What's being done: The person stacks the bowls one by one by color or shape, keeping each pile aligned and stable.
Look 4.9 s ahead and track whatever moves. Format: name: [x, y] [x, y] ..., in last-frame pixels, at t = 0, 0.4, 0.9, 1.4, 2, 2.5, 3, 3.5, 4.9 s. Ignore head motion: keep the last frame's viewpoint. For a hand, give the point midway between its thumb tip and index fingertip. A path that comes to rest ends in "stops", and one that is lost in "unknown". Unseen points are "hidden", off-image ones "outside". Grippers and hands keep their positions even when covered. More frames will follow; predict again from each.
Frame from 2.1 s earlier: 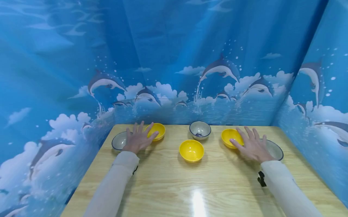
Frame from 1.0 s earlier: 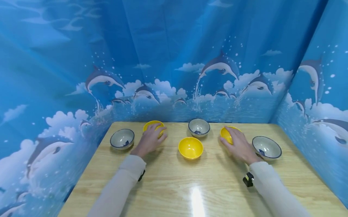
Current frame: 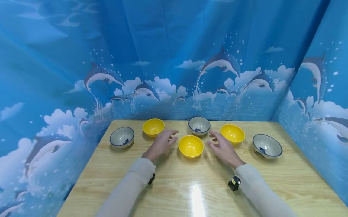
yellow bowl: [191, 146] [191, 146] [191, 147] [191, 147] [191, 151] [183, 160] [174, 170] [169, 176] [167, 179]
left hand: [177, 134] [179, 137] [180, 140] [181, 140] [180, 145] [172, 152] [163, 160] [157, 166] [156, 164]
right hand: [208, 136] [204, 138] [201, 141] [201, 142] [201, 146] [194, 154] [186, 163] [180, 169] [179, 170]

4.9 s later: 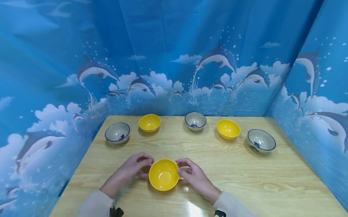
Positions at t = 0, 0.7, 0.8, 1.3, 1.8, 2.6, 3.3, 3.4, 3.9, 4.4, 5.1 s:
yellow bowl: [150, 123] [150, 123] [150, 123] [149, 123] [149, 123] [151, 125] [154, 128] [155, 128] [155, 133] [154, 139] [155, 148]
left hand: [152, 160] [145, 130] [144, 127] [141, 121] [140, 121] [141, 123] [144, 123] [144, 123] [147, 126] [147, 130] [150, 138]

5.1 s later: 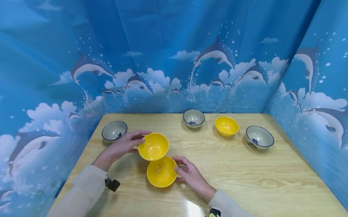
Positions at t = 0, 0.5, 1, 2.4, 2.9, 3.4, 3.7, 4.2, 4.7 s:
yellow bowl: [153, 146] [156, 155] [157, 163] [162, 170] stops
left hand: [148, 137] [152, 143] [155, 149] [157, 156] stops
right hand: [173, 162] [173, 162] [172, 162] [173, 161] [173, 159] [172, 159] [172, 160] [176, 157] [191, 144]

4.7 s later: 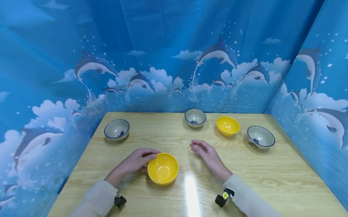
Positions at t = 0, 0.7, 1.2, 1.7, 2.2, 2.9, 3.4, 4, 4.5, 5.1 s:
yellow bowl: [228, 126] [228, 126] [228, 126] [228, 126] [228, 126] [228, 127] [227, 127] [223, 130] [216, 132] [206, 137]
right hand: [192, 143] [216, 123] [228, 119] [232, 118] [235, 121] [238, 127] [239, 128] [234, 129] [227, 130] [216, 133]

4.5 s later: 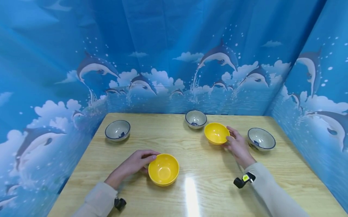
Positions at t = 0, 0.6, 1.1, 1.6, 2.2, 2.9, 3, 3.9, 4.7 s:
yellow bowl: [217, 133] [206, 139] [198, 143] [190, 147] [180, 152] [173, 157] [172, 159] [167, 164] [165, 167]
right hand: [228, 132] [216, 135] [207, 137] [199, 139] [190, 143] [183, 147] [182, 148] [176, 153] [174, 157]

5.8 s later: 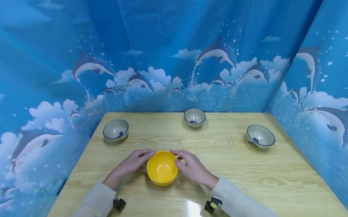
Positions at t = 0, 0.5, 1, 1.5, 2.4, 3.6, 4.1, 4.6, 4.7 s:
gray bowl with blue rim: [261, 136] [261, 136] [261, 136] [261, 136] [261, 136] [260, 137] [258, 138] [253, 141] [251, 142]
right hand: [172, 156] [181, 151] [208, 138] [236, 125] [267, 118] [268, 131] [268, 135] [261, 137] [259, 138]

